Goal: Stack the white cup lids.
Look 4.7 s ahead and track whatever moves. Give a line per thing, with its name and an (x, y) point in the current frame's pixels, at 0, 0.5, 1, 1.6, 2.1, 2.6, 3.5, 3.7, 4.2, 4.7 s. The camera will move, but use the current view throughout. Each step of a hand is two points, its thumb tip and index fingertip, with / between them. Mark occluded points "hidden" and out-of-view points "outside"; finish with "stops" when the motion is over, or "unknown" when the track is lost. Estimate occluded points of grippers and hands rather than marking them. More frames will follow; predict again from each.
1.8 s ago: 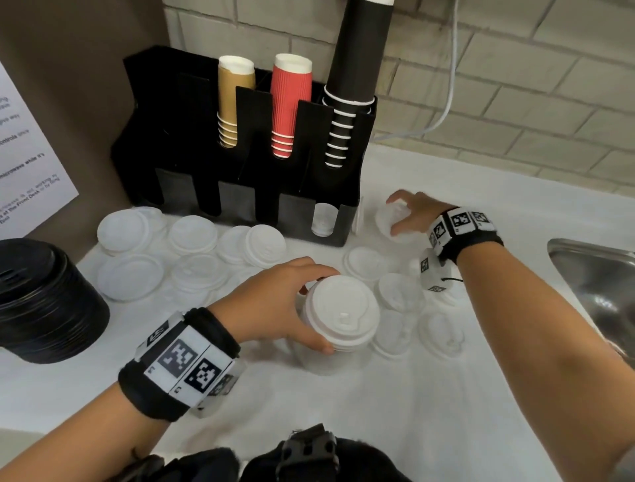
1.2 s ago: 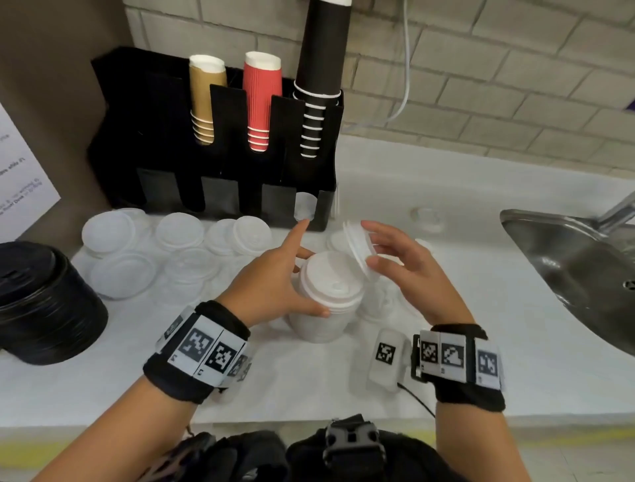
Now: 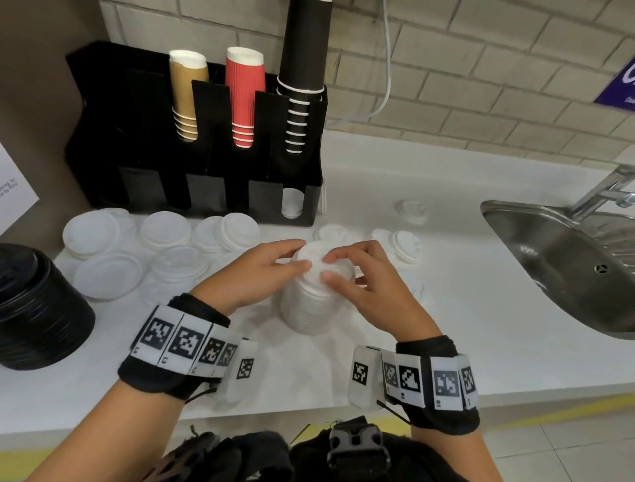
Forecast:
tall stack of white lids: (316, 286) (319, 290) (318, 296) (153, 218) outside outside outside outside (68, 141) (25, 198)
left hand: (309, 266)/(321, 246) (310, 257)/(301, 271) (313, 253)/(318, 274) (146, 179)/(197, 186) outside/(46, 72) outside/(43, 76) outside/(35, 89) outside/(60, 99) (45, 108)/(35, 84) (52, 140)/(63, 186)
right hand: (321, 277)/(322, 261) (341, 265)/(329, 278) (331, 263)/(322, 276) (220, 171)/(196, 201) (86, 232)/(83, 204) (120, 250)/(111, 247) (150, 290)/(125, 279) (146, 234)/(110, 181) (158, 199)/(145, 151) (105, 259)/(86, 211)

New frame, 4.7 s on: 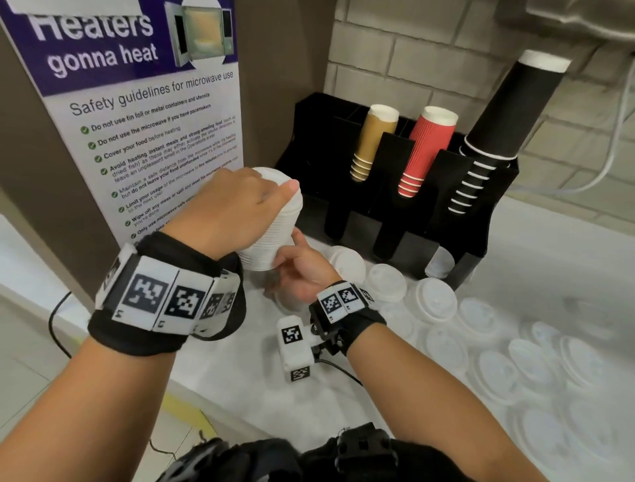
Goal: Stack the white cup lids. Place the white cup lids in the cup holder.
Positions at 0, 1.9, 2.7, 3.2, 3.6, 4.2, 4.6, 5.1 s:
tall stack of white lids: (272, 224) (244, 231) stops
short stack of small white lids: (440, 262) hidden hidden (445, 212) (351, 246) (342, 265) (317, 239) (314, 243)
white cup lid: hidden (349, 316) (349, 316) (349, 316) (349, 316) (349, 316) (355, 307) (355, 285)
left hand: (292, 177)/(277, 208) (358, 193)/(371, 193) (343, 237)/(355, 238) (359, 246)/(358, 228) (361, 242)/(362, 202) (348, 235)/(365, 227) (329, 224)/(329, 210) (330, 215)/(334, 211)
right hand: (274, 269)/(272, 224) (444, 178)/(448, 178) unknown

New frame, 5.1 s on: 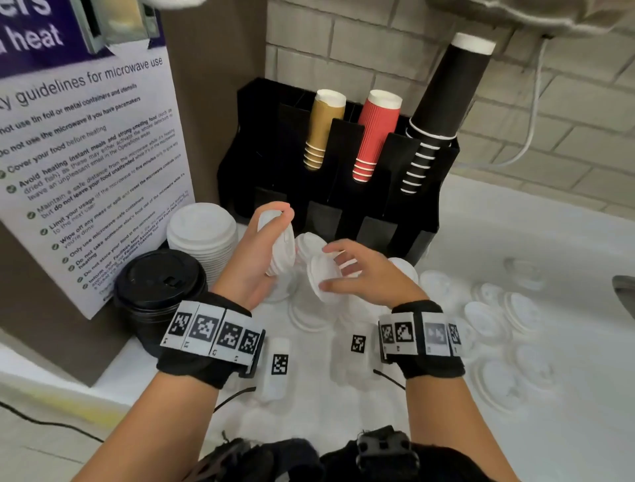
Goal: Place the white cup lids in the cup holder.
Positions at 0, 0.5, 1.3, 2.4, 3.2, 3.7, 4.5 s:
short stack of small white lids: (279, 241) (295, 251) (265, 227) (303, 252) (311, 253) (311, 252) (292, 245)
white cup lid: (324, 277) (304, 250) hidden hidden hidden hidden hidden
white cup lid: (282, 287) (282, 287) (282, 287) (314, 259) hidden hidden hidden
white cup lid: (310, 311) (310, 311) (310, 311) (310, 311) (310, 311) (310, 311) (331, 332)
left hand: (291, 210)/(295, 205) (297, 208)/(311, 205) (275, 201)/(273, 196) (316, 230)/(315, 224) (307, 203)/(341, 223) (325, 222)/(328, 219) (301, 217)/(301, 212)
right hand: (318, 284)/(320, 251) (299, 261)/(305, 221) (291, 247)/(281, 252) (307, 275)/(313, 230) (314, 269)/(318, 226) (314, 268)/(320, 222) (331, 352)/(320, 311)

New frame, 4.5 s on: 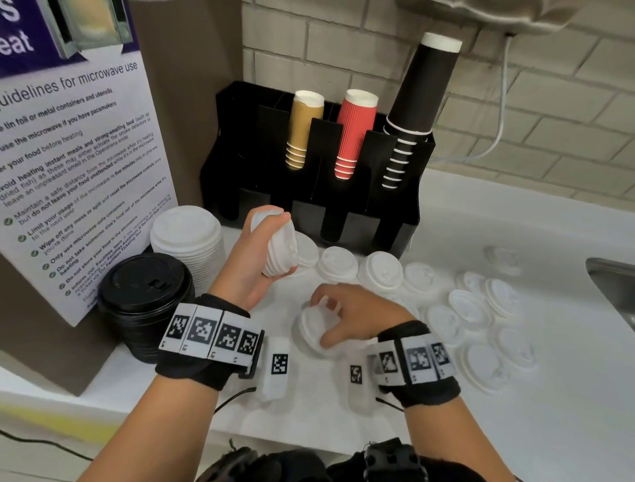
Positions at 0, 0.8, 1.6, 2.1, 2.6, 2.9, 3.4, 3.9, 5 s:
short stack of small white lids: (277, 242) (302, 256) (266, 238) (255, 238) (263, 240) (278, 245) (272, 243) (263, 241) (280, 243)
white cup lid: (319, 326) (318, 259) hidden hidden hidden hidden hidden hidden hidden
white cup lid: (305, 250) hidden (298, 252) (286, 250) (296, 238) (296, 245) hidden hidden hidden
white cup lid: (337, 264) hidden hidden hidden hidden hidden hidden (292, 251) (299, 243)
left hand: (284, 214)/(284, 210) (307, 222)/(322, 212) (281, 212)/(267, 204) (270, 212)/(255, 202) (278, 213)/(270, 206) (287, 219)/(288, 206) (291, 214)/(280, 207) (278, 215)/(264, 206) (290, 220)/(285, 197)
right hand: (320, 345)/(308, 307) (316, 270)/(317, 226) (298, 269)/(288, 250) (282, 251)/(293, 241) (297, 234)/(293, 209) (295, 244)/(290, 215) (284, 245)/(280, 215) (276, 267)/(279, 240) (302, 241)/(294, 213)

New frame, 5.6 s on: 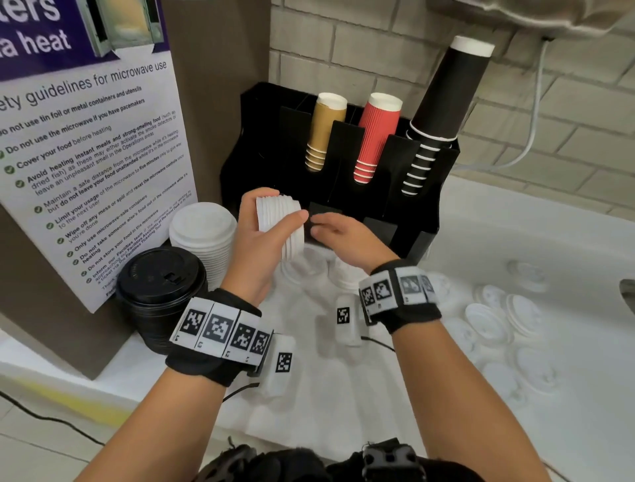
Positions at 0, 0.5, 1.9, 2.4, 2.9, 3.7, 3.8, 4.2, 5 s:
short stack of small white lids: (280, 226) (272, 227) (289, 294) (280, 267) (296, 259) (311, 263) (311, 260) (307, 254) (290, 256)
large white cup lid: (305, 266) (299, 265) (190, 226) (202, 220) hidden hidden hidden hidden hidden
white cup lid: (355, 308) (355, 308) (355, 308) (355, 308) (356, 309) (336, 263) (336, 261) hidden hidden
white cup lid: hidden hidden hidden (399, 321) (399, 321) (399, 321) (399, 321) (399, 321) (342, 243)
left hand: (304, 211)/(280, 193) (291, 212)/(269, 194) (285, 266)/(292, 265) (297, 245)/(284, 244) (310, 235)/(298, 232) (321, 244)/(319, 224) (321, 240)/(318, 222) (322, 240)/(312, 220) (307, 238)/(293, 223)
right hand: (311, 227)/(309, 215) (297, 272)/(293, 243) (194, 247)/(167, 209) (281, 187)/(280, 180) (358, 329)/(347, 292) (332, 270)/(331, 231) (330, 269)/(331, 230) (338, 244)/(327, 225) (343, 248)/(340, 218)

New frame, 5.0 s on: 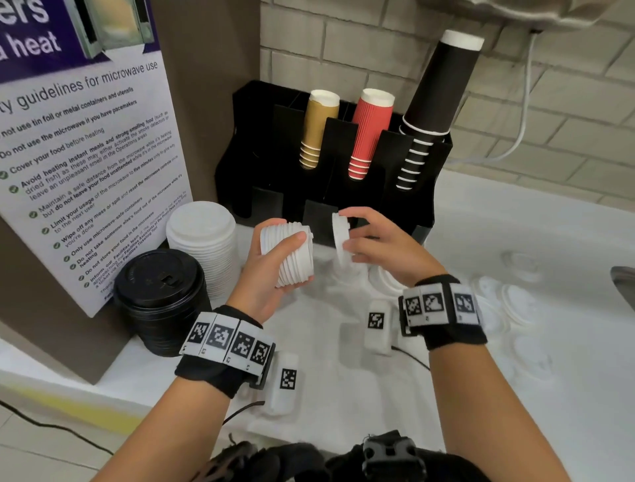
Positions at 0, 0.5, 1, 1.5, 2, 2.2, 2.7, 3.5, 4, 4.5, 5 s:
short stack of small white lids: (288, 253) (301, 257) (297, 256) (293, 253) (290, 251) (290, 249) (301, 250) (313, 257) (312, 252) (321, 253) (340, 260)
white cup lid: (340, 240) (326, 257) (323, 255) hidden hidden hidden hidden hidden hidden hidden hidden
white cup lid: (347, 270) (343, 267) (339, 264) (336, 262) (325, 295) (323, 297) (334, 252) (337, 259) hidden hidden hidden
white cup lid: (388, 279) (388, 279) (388, 279) (388, 279) (388, 279) (388, 279) (388, 279) (388, 279) (382, 269) (391, 241) (383, 261)
left hand: (304, 236)/(290, 221) (312, 243)/(302, 222) (311, 241)/(301, 220) (313, 244)/(293, 221) (307, 240)/(286, 219) (310, 240)/(289, 219) (320, 237)/(302, 216) (330, 249)/(318, 225) (329, 245)/(315, 222) (337, 244)/(323, 222) (360, 251)/(342, 227)
right hand: (340, 244)/(337, 214) (323, 264)/(321, 228) (317, 261)/(316, 225) (338, 279)/(331, 249) (324, 320)/(312, 278) (328, 317)/(307, 282) (333, 260)/(337, 227) (332, 267)/(339, 231) (382, 287)/(384, 252) (387, 251)/(394, 221) (369, 271)/(373, 235)

